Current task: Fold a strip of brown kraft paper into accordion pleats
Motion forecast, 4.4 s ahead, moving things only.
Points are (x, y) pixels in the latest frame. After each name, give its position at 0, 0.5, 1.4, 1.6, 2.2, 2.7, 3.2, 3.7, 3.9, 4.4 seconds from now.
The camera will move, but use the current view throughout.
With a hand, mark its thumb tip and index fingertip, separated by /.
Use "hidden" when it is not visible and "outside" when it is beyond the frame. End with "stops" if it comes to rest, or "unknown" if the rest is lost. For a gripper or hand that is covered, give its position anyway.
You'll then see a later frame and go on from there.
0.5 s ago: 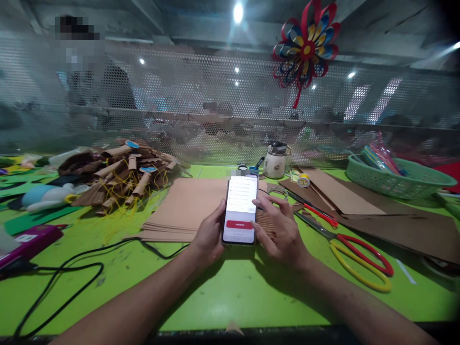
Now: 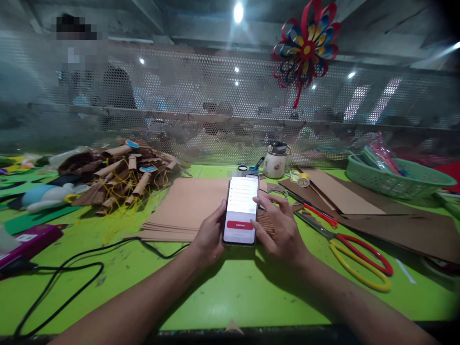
right hand: (257, 223)/(258, 197) (253, 229)/(252, 200) (254, 228)/(255, 201) (248, 232)/(247, 203) (255, 226)/(257, 199) (257, 226)/(255, 202) (257, 225)/(256, 202) (265, 209)/(261, 209) (262, 211)/(258, 216) (254, 218)/(246, 220)

